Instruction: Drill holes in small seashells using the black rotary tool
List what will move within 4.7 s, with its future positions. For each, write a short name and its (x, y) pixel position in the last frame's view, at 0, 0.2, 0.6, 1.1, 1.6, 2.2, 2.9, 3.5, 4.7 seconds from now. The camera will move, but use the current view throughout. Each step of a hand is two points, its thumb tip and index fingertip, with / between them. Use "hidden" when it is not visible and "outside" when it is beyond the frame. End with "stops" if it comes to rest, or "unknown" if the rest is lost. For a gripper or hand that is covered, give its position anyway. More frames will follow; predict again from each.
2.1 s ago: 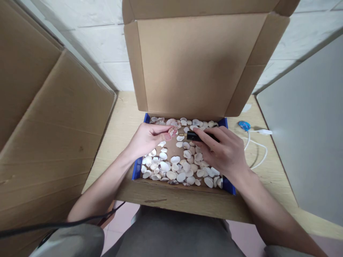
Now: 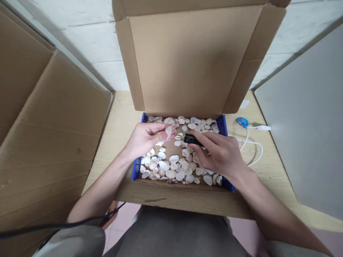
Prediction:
small patterned seashell: (169, 131) (170, 130) (171, 130) (170, 128) (170, 131) (175, 135) (169, 125) (171, 131) (173, 133)
black corded rotary tool: (199, 141) (200, 139) (202, 135) (199, 137) (201, 139) (194, 143) (202, 134) (202, 136) (205, 134)
left hand: (172, 133)/(175, 130) (172, 133)/(175, 129) (175, 133)/(175, 126) (173, 134)/(173, 129) (172, 136)/(173, 131) (177, 142)/(177, 133) (171, 132)/(174, 121) (174, 136)/(175, 124) (175, 139)/(176, 126)
right hand: (192, 143)/(192, 132) (193, 141)/(193, 131) (197, 139)/(193, 128) (193, 141)/(192, 129) (193, 141)/(193, 130) (187, 147)/(186, 134) (195, 138)/(194, 126) (195, 138)/(195, 127) (199, 135)/(195, 126)

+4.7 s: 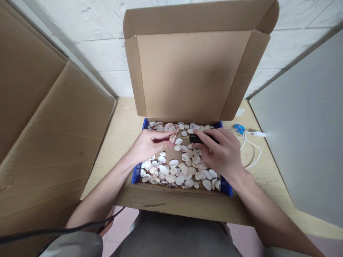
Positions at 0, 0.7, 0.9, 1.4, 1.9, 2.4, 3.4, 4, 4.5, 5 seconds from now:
black corded rotary tool: (204, 139) (204, 139) (204, 140) (204, 138) (203, 139) (200, 143) (195, 145) (201, 140) stops
left hand: (176, 144)/(176, 132) (175, 144)/(176, 131) (175, 144)/(176, 132) (174, 142)/(176, 130) (174, 141)/(176, 130) (173, 138)/(175, 126) (176, 145)/(178, 134) (171, 136)/(174, 127) stops
right hand: (198, 140)/(194, 132) (200, 139)/(193, 131) (197, 141)/(193, 132) (202, 139)/(193, 130) (198, 141)/(193, 131) (191, 145)/(193, 136) (188, 148)/(189, 137) (193, 142)/(194, 133) stops

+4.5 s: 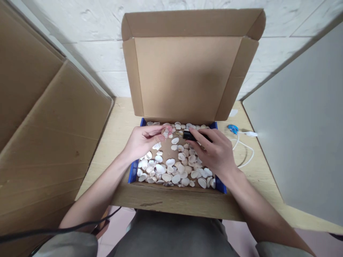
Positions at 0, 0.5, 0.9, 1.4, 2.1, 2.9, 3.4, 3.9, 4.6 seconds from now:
small patterned seashell: (166, 132) (166, 132) (167, 134) (166, 135) (166, 134) (172, 139) (171, 139) (170, 134) (167, 136)
black corded rotary tool: (198, 136) (197, 138) (196, 142) (199, 136) (199, 137) (192, 145) (192, 144) stops
left hand: (168, 136)/(171, 127) (168, 138)/(168, 127) (168, 139)/(169, 128) (169, 140)/(172, 130) (169, 139)/(172, 129) (172, 146)/(173, 135) (174, 146)/(174, 135) (171, 143)/(168, 130) (172, 144)/(175, 133)
right hand: (190, 140)/(189, 129) (189, 141)/(189, 131) (187, 144)/(188, 134) (195, 139)/(189, 129) (195, 139)/(191, 131) (183, 147)/(185, 137) stops

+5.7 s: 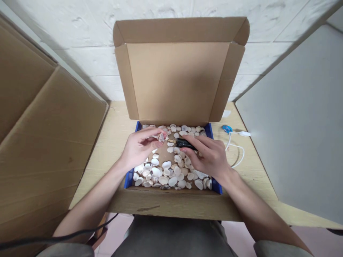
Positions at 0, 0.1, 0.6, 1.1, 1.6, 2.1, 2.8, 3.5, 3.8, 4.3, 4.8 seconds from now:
small patterned seashell: (162, 137) (162, 138) (160, 135) (160, 138) (160, 139) (161, 140) (161, 139) (166, 143) (166, 143) (162, 137) (160, 132)
left hand: (164, 142)/(167, 135) (163, 142)/(166, 136) (163, 140)/(164, 128) (162, 143)/(165, 135) (162, 142)/(166, 135) (163, 144)/(165, 136) (164, 143)/(159, 134) (169, 149)/(166, 142) (170, 148)/(167, 141) (166, 143)/(162, 134) (162, 137)/(162, 125)

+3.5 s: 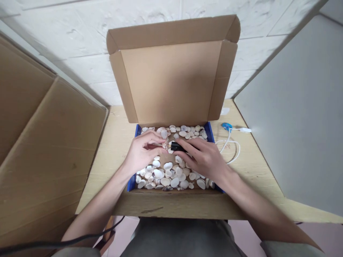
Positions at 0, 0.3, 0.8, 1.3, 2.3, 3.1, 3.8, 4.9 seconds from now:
small patterned seashell: (165, 145) (166, 144) (161, 138) (158, 134) (161, 139) (162, 140) (162, 140) (165, 144)
black corded rotary tool: (185, 148) (185, 148) (188, 145) (189, 143) (191, 143) (192, 144) (192, 145) (185, 150)
left hand: (169, 150)/(165, 143) (169, 149)/(166, 142) (165, 145)/(160, 136) (160, 139)/(161, 127) (163, 143)/(165, 133) (164, 144)/(166, 135) (164, 145)/(166, 135) (166, 148)/(169, 138)
right hand: (177, 152)/(177, 140) (177, 153)/(178, 140) (179, 148)/(180, 138) (182, 146)/(182, 136) (184, 147)/(181, 138) (184, 149)/(181, 140) (184, 149)/(182, 140) (176, 153)/(176, 141)

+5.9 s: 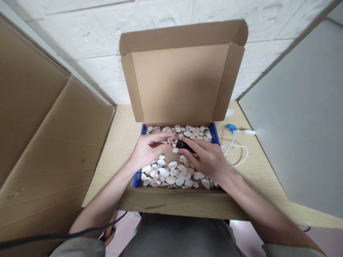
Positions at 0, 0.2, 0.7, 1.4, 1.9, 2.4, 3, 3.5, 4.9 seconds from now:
small patterned seashell: (170, 141) (166, 136) (165, 135) (165, 135) (165, 137) (165, 138) (165, 138) (165, 137) (167, 139)
black corded rotary tool: (190, 147) (192, 145) (193, 144) (194, 143) (196, 142) (193, 148) (193, 148) (194, 145) (192, 146)
left hand: (173, 146)/(174, 136) (170, 141)/(169, 132) (168, 138)/(167, 129) (165, 136)/(170, 128) (167, 139)/(171, 133) (169, 142)/(171, 134) (170, 143)/(171, 134) (169, 141)/(169, 132) (172, 143)/(167, 136)

